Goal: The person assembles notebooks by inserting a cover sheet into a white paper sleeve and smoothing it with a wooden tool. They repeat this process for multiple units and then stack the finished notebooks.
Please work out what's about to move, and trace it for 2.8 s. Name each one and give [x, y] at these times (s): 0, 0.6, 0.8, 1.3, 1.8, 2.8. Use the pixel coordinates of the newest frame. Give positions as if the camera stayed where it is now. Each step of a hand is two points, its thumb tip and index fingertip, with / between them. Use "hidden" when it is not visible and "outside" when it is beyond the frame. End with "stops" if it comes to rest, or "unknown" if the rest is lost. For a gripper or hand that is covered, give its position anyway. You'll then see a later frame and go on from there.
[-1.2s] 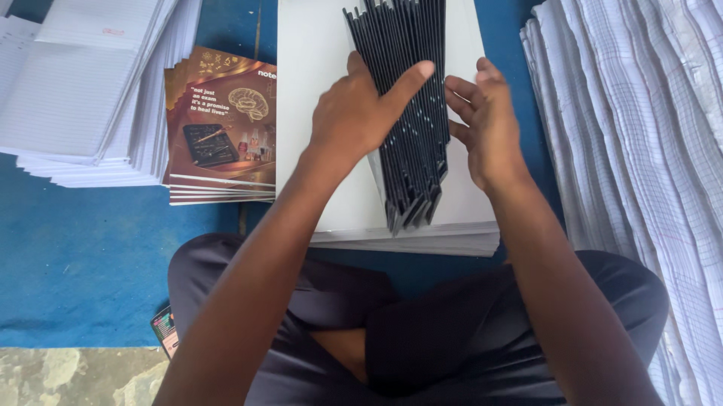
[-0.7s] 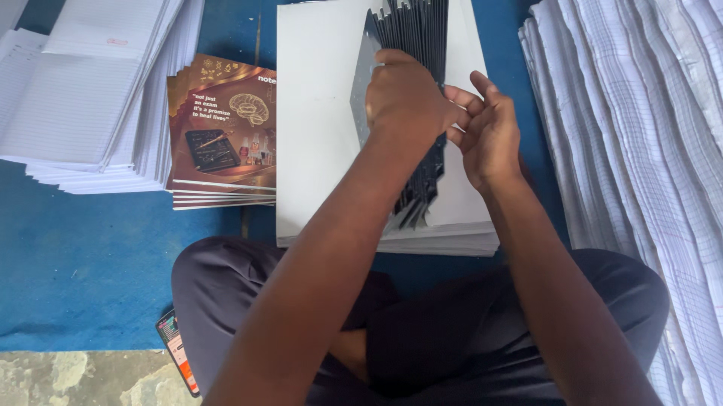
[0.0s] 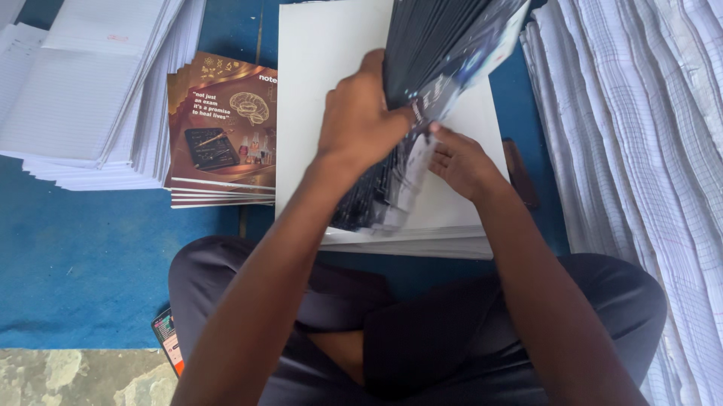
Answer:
bundle of blue and white notebooks: [420, 101] [429, 71] [424, 70] [419, 65] [408, 76] [405, 77]
left hand: [407, 111]/[384, 60] [360, 123]/[343, 54] [354, 121]/[329, 53] [349, 127]/[319, 50] [358, 136]/[322, 57] [369, 96]/[329, 63]
right hand: [434, 120]/[435, 132] [448, 108]/[457, 79] [434, 105]/[446, 74] [429, 99]/[452, 50] [443, 95]/[456, 51] [441, 93]/[461, 52]

